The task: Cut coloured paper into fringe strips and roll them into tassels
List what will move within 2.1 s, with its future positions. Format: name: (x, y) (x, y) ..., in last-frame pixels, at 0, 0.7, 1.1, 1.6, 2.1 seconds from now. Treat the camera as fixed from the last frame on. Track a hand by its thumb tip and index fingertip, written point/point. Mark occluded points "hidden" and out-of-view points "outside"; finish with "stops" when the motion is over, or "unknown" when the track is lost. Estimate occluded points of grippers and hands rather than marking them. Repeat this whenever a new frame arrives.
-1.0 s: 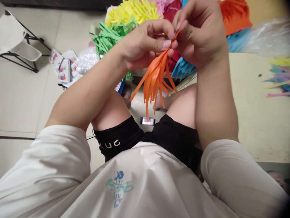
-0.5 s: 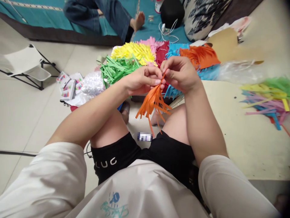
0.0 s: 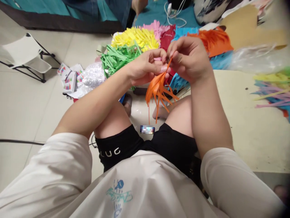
left hand: (169, 69)/(162, 61) (171, 61)/(165, 62) (168, 59)/(165, 57) (169, 59)/(165, 61) (171, 61)/(164, 65)
right hand: (170, 55)/(172, 55) (173, 51)/(176, 52) (169, 42)/(173, 45) (161, 45)/(170, 50) (161, 47)/(170, 53)

